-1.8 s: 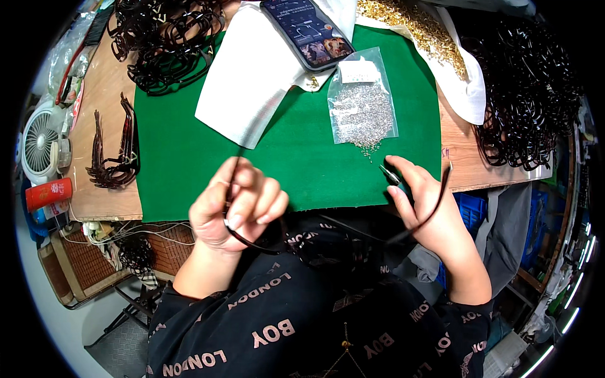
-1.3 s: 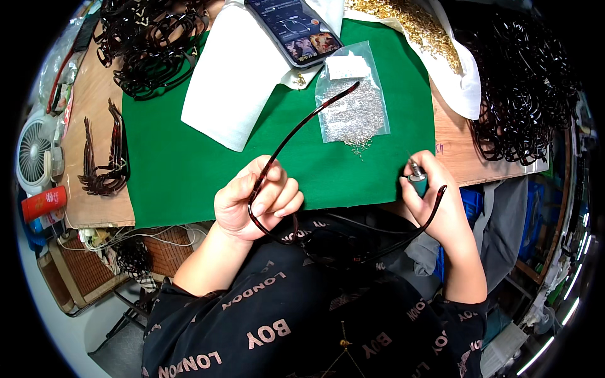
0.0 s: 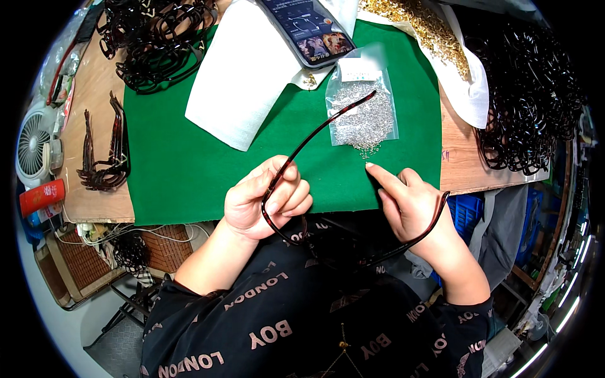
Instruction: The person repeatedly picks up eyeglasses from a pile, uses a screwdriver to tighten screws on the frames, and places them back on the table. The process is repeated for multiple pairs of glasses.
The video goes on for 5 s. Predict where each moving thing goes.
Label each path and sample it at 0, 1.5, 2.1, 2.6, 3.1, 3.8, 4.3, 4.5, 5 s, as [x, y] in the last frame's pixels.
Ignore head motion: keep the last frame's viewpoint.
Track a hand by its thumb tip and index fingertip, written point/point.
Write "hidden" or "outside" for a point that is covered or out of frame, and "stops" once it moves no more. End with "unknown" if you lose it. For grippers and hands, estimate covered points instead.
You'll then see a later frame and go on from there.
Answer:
teal and red electric screwdriver: [389, 192] [379, 208] [388, 197] [388, 198] [386, 178] [390, 182] [389, 182] [386, 182] [380, 184]
dark tortoiseshell eyeglass frame: [336, 255] [157, 256] [93, 173] [81, 168] stops
dark tortoiseshell eyeglass frame: hidden hidden hidden [169, 68] [136, 124] [96, 166] [145, 165] [179, 165] [179, 165]
left hand: [261, 172]/[292, 173] [127, 247]/[124, 191] [118, 144]/[111, 140] [143, 91]/[129, 76] [98, 155]/[97, 141] [62, 186]/[60, 168] [116, 168]/[117, 139] [149, 181]/[146, 128] [340, 231]/[352, 188]
right hand: [388, 197]/[377, 170] [373, 210]/[356, 186] [387, 182]/[371, 164] [386, 191]/[373, 164] [382, 187]/[386, 163] [383, 196]/[371, 169] [382, 194]/[371, 169] [380, 194]/[369, 169] [375, 194]/[369, 169]

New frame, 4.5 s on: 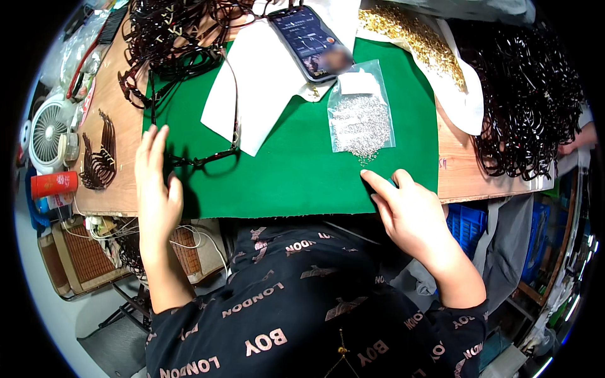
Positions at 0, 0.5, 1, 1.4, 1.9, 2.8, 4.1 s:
teal and red electric screwdriver: [387, 186] [381, 189] [421, 206] [394, 197] [388, 199] [366, 241] [386, 185]
dark tortoiseshell eyeglass frame: [194, 161] [194, 161] [194, 161] [194, 161] [217, 163] [331, 276] [240, 194]
left hand: [165, 175]/[167, 126] [343, 235]/[354, 192] [354, 270]/[376, 256] [323, 244]/[344, 237] [179, 156]/[170, 133] [300, 168]/[332, 170] [178, 135]/[203, 118]
right hand: [381, 198]/[371, 174] [377, 199]/[371, 175] [414, 210]/[416, 185] [394, 204]/[390, 176] [388, 199]/[375, 174] [361, 233]/[335, 206] [382, 190]/[389, 170]

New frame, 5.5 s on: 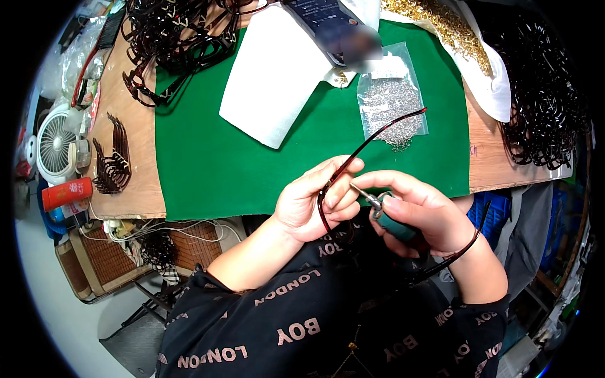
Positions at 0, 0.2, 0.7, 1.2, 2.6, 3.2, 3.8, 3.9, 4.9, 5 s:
teal and red electric screwdriver: [395, 222] [384, 221] [382, 223] [413, 197] [410, 181] [413, 187] [381, 225] [382, 225] [415, 181] [412, 185]
dark tortoiseshell eyeglass frame: [364, 274] [361, 275] [365, 272] [221, 220] [158, 196] stops
dark tortoiseshell eyeglass frame: hidden hidden hidden hidden [292, 207] [362, 255] [368, 262] [369, 264] [234, 151] [233, 155]
left hand: [326, 162]/[359, 165] [326, 163]/[359, 165] [333, 165]/[361, 165] [183, 209]/[191, 184] [162, 253]/[180, 261] [311, 160]/[339, 168] [324, 173]/[352, 175] [325, 175]/[353, 177] [294, 168]/[290, 143] [285, 171]/[284, 152]
right hand: [383, 201]/[359, 187] [372, 200]/[346, 189] [376, 196]/[348, 190] [410, 175]/[383, 156] [406, 189]/[409, 163] [408, 194]/[400, 169] [370, 196]/[346, 194] [372, 196]/[346, 195] [411, 189]/[411, 164] [407, 193]/[402, 165]

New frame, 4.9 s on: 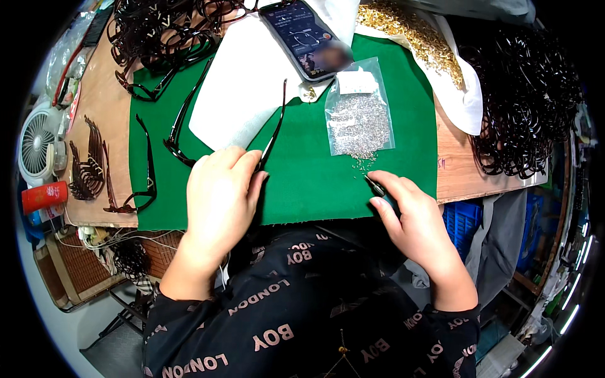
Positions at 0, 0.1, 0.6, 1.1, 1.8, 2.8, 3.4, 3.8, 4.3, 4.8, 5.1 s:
teal and red electric screwdriver: [382, 193] [379, 197] [376, 195] [379, 194] [347, 240] [377, 198] [404, 175] [377, 180] [392, 196] [392, 197] [360, 232]
dark tortoiseshell eyeglass frame: [203, 163] [203, 166] [305, 252] [330, 270] [338, 280] [126, 216] [134, 190] stops
dark tortoiseshell eyeglass frame: [141, 89] [141, 89] [141, 89] [141, 89] [141, 89] [141, 89] [158, 76] [51, 170] [310, 243] [334, 262] [334, 271]
left hand: [262, 179]/[259, 155] [253, 182]/[252, 163] [177, 176]/[202, 186] [286, 179]/[317, 185] [292, 189]/[329, 190] [163, 216]/[156, 212] [135, 76]/[136, 75] [39, 160]/[46, 132] [175, 218]/[206, 188] [290, 183]/[315, 185] [296, 184]/[321, 184]
right hand: [377, 201]/[378, 177] [373, 204]/[368, 177] [374, 206]/[363, 179] [375, 205]/[360, 180] [339, 206]/[313, 211] [377, 171]/[356, 167] [397, 178]/[397, 155] [371, 194]/[358, 166] [386, 206]/[379, 178] [387, 207]/[376, 182] [350, 220]/[328, 202]

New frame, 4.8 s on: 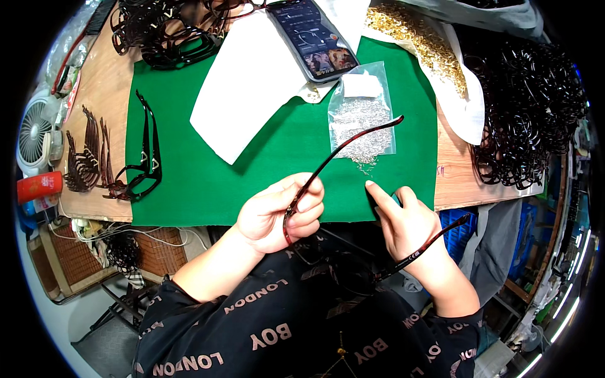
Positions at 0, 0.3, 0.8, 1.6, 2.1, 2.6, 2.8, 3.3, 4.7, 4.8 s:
teal and red electric screwdriver: [390, 202] [358, 236] [351, 242] [388, 201] [387, 199] [373, 196] [367, 238] [338, 237] [395, 202] [394, 204]
dark tortoiseshell eyeglass frame: [333, 266] [331, 275] [334, 275] [292, 230] [259, 188] [284, 251] [324, 270] [324, 274] [133, 159] [130, 169]
left hand: [291, 185]/[317, 188] [297, 186]/[322, 187] [294, 186]/[325, 187] [215, 152]/[248, 143] [307, 218]/[313, 194] [158, 222]/[172, 197] [264, 172]/[294, 180] [280, 175]/[309, 181] [159, 155]/[145, 134] [157, 112]/[145, 92]
right hand: [385, 212]/[375, 186] [350, 224]/[327, 205] [339, 220]/[313, 205] [385, 211]/[382, 185] [385, 210]/[387, 183] [383, 207]/[374, 181] [360, 218]/[335, 200] [326, 206]/[297, 199] [400, 181]/[378, 170] [400, 185]/[380, 168]

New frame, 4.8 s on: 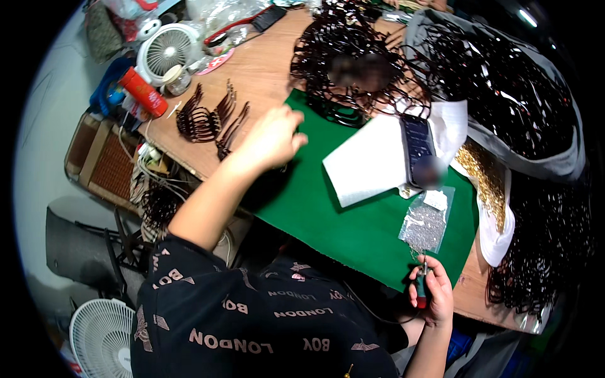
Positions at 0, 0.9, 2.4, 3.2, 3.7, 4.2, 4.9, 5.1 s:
teal and red electric screwdriver: [422, 285] [420, 286] [386, 285] [419, 276] [412, 279] [412, 280] [384, 284] [385, 285]
dark tortoiseshell eyeglass frame: hidden [248, 179] [365, 306] [329, 226] [346, 208] [377, 289] [364, 308] [365, 311]
left hand: [300, 138]/[299, 118] [241, 99]/[257, 79] [370, 238]/[394, 249] [325, 173]/[330, 157] [354, 244]/[360, 230] [363, 222]/[380, 233] [365, 234]/[386, 245] [367, 236]/[387, 249]
right hand: [432, 273]/[422, 258] [413, 292]/[413, 272] [387, 269]/[371, 256] [416, 281]/[425, 271] [410, 286]/[416, 267] [414, 287]/[417, 268] [388, 262]/[369, 253] [391, 263]/[371, 257]

